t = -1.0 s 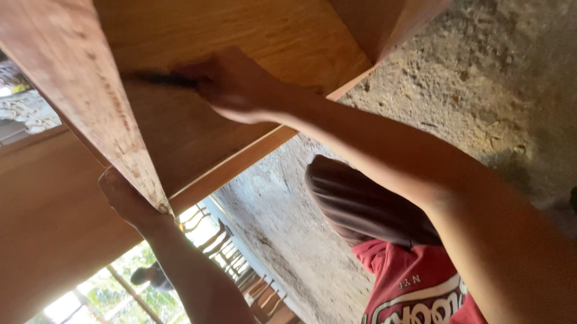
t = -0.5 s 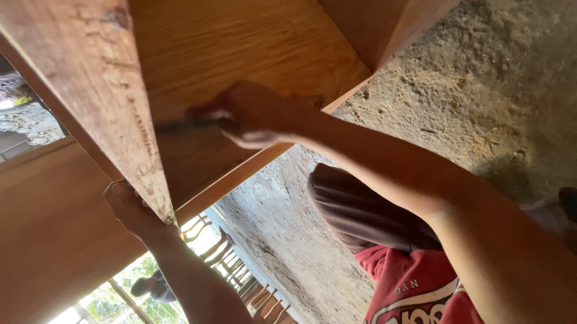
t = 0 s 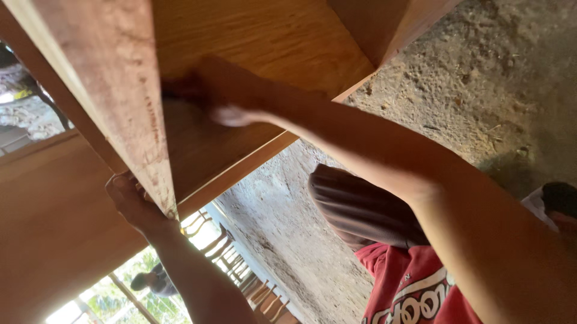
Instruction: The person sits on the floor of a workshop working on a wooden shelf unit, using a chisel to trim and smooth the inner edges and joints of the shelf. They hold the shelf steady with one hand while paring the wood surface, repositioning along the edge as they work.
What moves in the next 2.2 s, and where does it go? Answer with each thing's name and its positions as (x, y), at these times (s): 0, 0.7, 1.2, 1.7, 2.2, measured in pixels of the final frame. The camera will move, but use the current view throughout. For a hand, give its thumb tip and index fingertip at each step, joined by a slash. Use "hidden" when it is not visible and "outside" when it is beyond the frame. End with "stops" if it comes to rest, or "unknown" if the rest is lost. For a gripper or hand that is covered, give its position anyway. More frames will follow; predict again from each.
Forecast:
dark metal chisel: (173, 92) (185, 162) (136, 59) (176, 121) (164, 107)
left hand: (114, 181)/(130, 173) (116, 184)/(116, 169) (120, 180)/(124, 165) (119, 175)/(129, 166) (120, 178)/(129, 168)
right hand: (184, 99)/(164, 96) (210, 170)/(172, 161) (168, 74)/(133, 52) (209, 121)/(175, 111) (201, 111)/(167, 98)

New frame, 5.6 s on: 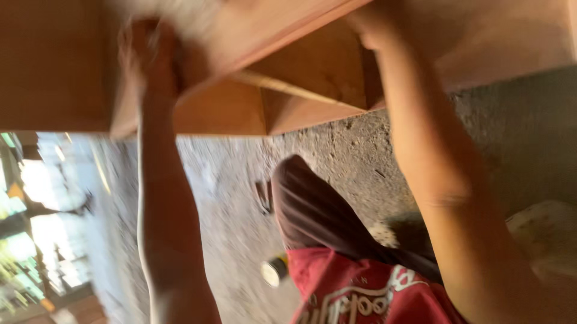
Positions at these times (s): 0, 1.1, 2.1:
left hand: (158, 35)/(163, 33) (116, 59)/(132, 63) (108, 60)/(126, 62)

